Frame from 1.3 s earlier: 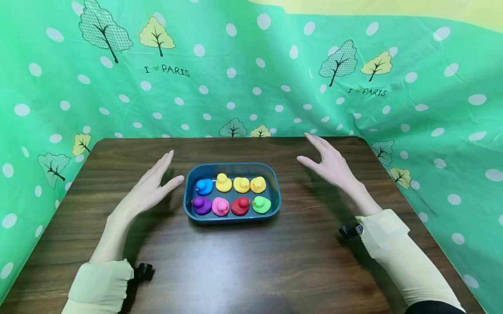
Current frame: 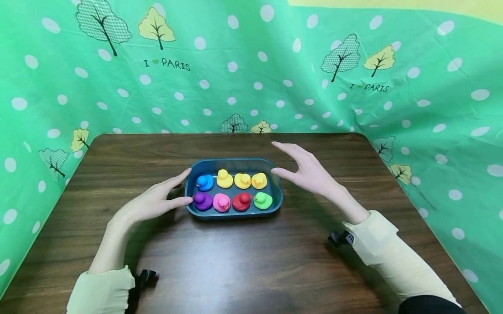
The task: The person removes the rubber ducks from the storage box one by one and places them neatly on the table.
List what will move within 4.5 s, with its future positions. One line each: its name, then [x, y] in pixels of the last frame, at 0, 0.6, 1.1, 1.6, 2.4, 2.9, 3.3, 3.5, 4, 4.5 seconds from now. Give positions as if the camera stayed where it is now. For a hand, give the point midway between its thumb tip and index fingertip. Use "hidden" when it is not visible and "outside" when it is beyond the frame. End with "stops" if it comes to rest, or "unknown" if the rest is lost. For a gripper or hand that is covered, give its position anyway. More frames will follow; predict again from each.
green rubber duck: [263, 201] [263, 201] [263, 201] [263, 201] [262, 200] [261, 198] [260, 193] [262, 186] [271, 176] [286, 169]
right hand: [280, 158] [267, 175] [262, 190] [264, 198] [264, 202] [264, 199] [264, 194] [266, 188] [276, 176] [292, 170]

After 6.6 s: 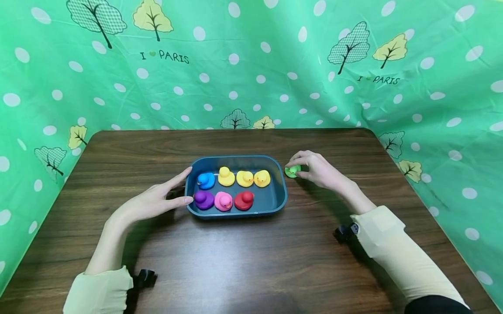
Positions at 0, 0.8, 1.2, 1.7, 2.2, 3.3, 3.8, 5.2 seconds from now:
yellow rubber duck: [262, 178] [262, 178] [262, 178] [262, 178] [262, 178] [261, 179] [261, 177] [274, 163]
right hand: [299, 171] [298, 165] [296, 155] [283, 160] [273, 174] [266, 179] [266, 179] [281, 165]

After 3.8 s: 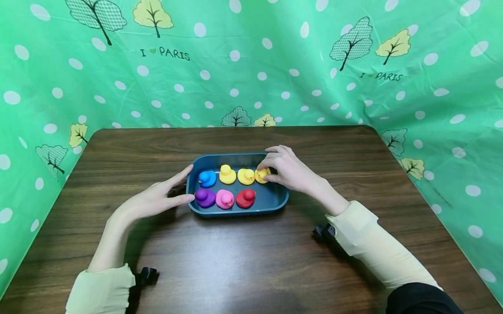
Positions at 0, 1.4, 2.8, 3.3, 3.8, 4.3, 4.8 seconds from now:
yellow rubber duck: [263, 174] [275, 160] [309, 160] [313, 164] [312, 168] stops
right hand: [268, 177] [282, 162] [318, 161] [322, 165] [321, 168] [320, 169] [322, 165]

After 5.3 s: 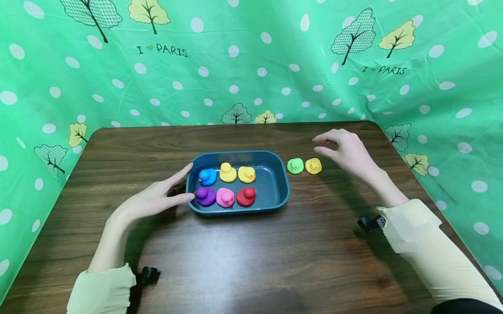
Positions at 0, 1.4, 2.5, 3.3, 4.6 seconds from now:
right hand: [323, 146] [286, 142] [256, 177] [254, 193] [258, 190]

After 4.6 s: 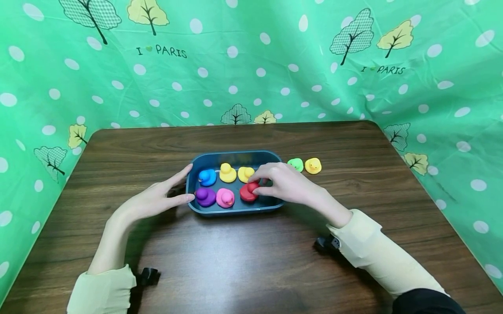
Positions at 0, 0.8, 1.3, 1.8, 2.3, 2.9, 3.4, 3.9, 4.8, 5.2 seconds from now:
red rubber duck: [249, 192] [265, 176] [293, 165] [306, 163] [314, 160] [325, 158] [337, 158] [338, 160] [335, 165] [335, 165]
right hand: [258, 190] [275, 174] [304, 165] [318, 162] [326, 159] [335, 156] [346, 156] [349, 157] [346, 162] [346, 161]

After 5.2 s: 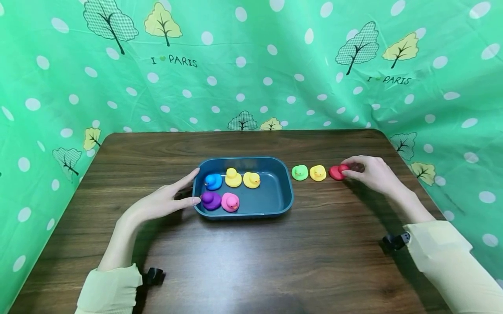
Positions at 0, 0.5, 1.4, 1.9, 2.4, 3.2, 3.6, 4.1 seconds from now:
right hand: [351, 169] [351, 159] [338, 145] [325, 146] [312, 148] [287, 151] [275, 156] [262, 163]

